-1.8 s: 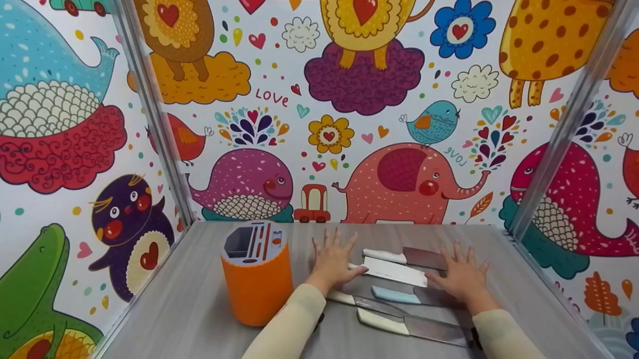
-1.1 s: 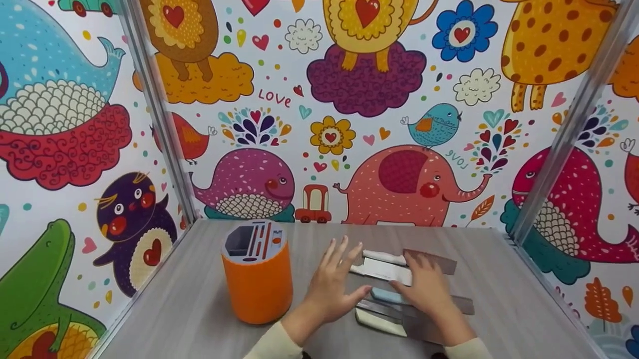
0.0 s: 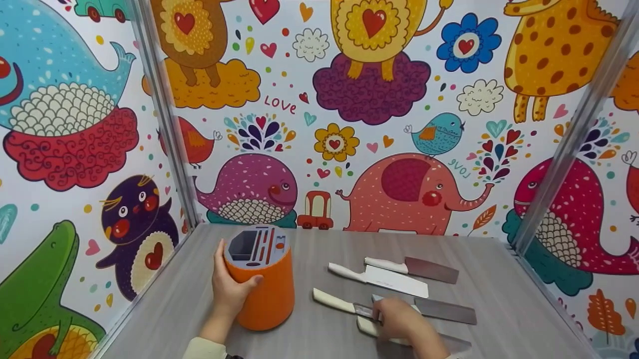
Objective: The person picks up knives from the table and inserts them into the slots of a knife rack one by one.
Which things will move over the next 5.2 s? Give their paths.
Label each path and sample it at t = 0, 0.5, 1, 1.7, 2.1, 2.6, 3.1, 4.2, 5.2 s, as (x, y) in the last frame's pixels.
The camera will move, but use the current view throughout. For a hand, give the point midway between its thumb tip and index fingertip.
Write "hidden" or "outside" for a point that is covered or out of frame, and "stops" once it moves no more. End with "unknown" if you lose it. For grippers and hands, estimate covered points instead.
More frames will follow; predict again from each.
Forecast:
cream-handled broad-blade knife: (411, 337) (412, 337) (406, 335) (385, 317) (379, 302) (371, 298) (354, 307) (327, 319) (302, 306)
left hand: (243, 259) (243, 259) (243, 259) (243, 260) (244, 261) (245, 261) (329, 301) (332, 300) (306, 286)
right hand: (379, 336) (383, 338) (378, 332) (366, 310) (370, 292) (370, 284) (351, 296) (345, 297) (298, 290)

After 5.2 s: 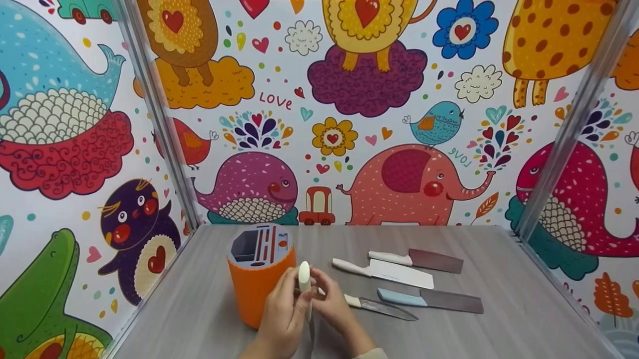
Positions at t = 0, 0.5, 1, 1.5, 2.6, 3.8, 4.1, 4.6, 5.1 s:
cream-handled broad-blade knife: (308, 304) (301, 302) (291, 282) (269, 248) (236, 207) (250, 214) (252, 217) (254, 223) (255, 224)
left hand: (310, 284) (307, 278) (291, 250) (259, 212) (219, 173) (242, 188) (249, 195) (255, 208) (253, 205)
right hand: (302, 287) (290, 297) (289, 290) stops

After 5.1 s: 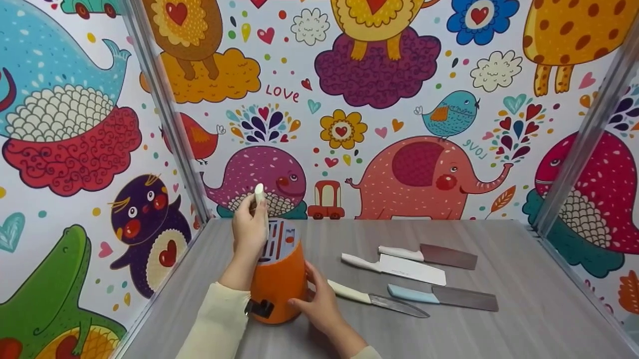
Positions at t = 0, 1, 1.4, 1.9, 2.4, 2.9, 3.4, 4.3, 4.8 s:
cream-handled pointed knife: (375, 300) (375, 300) (375, 300) (375, 300) (375, 300) (375, 300) (371, 300) (373, 301) (364, 292)
left hand: (260, 200) (241, 255) (257, 265) stops
right hand: (295, 282) (294, 282) (295, 282) (297, 282) (329, 269) (357, 278) (352, 298) (353, 301) (346, 287)

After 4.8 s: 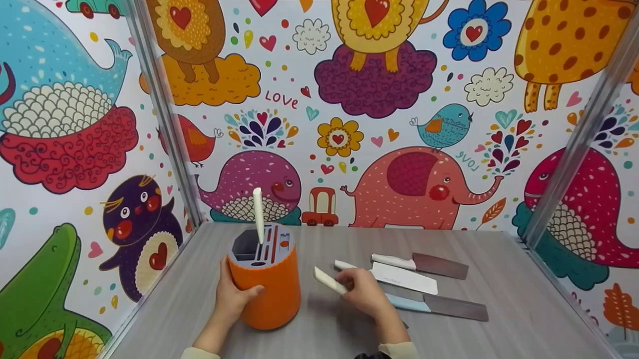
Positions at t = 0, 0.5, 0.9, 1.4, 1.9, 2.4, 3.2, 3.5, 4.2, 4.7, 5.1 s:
cream-handled pointed knife: (357, 298) (353, 285) (344, 279) (328, 284) (305, 292) (288, 300) (284, 292) (279, 290) (264, 268) (252, 233) (253, 212)
left hand: (248, 270) (249, 269) (249, 270) (232, 258) (247, 265) (282, 271) (288, 274) (284, 271) (269, 247) (249, 209) (248, 187)
right hand: (339, 294) (340, 279) (338, 272) (323, 275) (302, 285) (283, 293) (282, 289) (298, 282) (291, 290) stops

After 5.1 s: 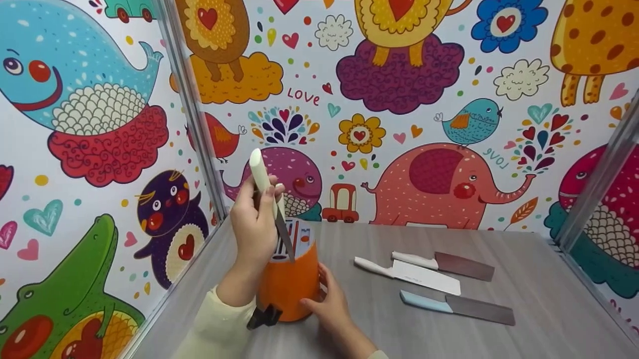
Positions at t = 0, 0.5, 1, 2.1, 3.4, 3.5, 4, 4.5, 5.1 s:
cream-handled pointed knife: (275, 207) (272, 194) (276, 200) (289, 216) (288, 222) stops
left hand: (271, 183) (268, 172) (274, 183) (290, 208) (268, 250) (267, 257) (269, 263) stops
right hand: (309, 283) (309, 284) (308, 283) (308, 283) (309, 284) (309, 284) (309, 283) (310, 284) (379, 273)

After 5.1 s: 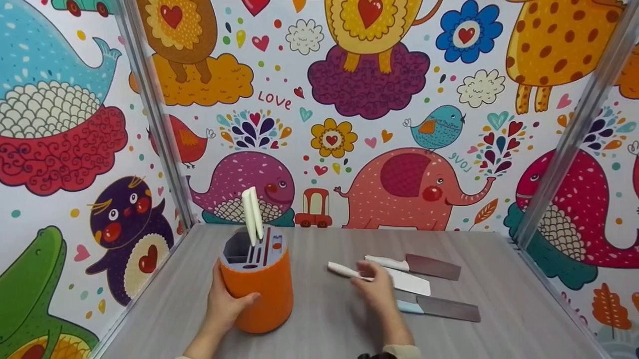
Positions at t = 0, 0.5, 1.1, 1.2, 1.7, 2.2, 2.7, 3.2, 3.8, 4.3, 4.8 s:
blue-handled cleaver: (427, 307) (432, 307) (432, 308) (433, 307) (429, 313) (401, 301) (372, 286) (344, 283) (310, 293) (288, 307) (286, 303)
left hand: (241, 274) (241, 273) (240, 273) (241, 273) (241, 274) (241, 273) (242, 274) (231, 270) (256, 277) (280, 277) (286, 283)
right hand: (352, 277) (391, 303) (400, 305) (400, 305) (394, 303) (372, 293) (357, 272) (341, 267) (307, 279) (281, 293) (278, 291)

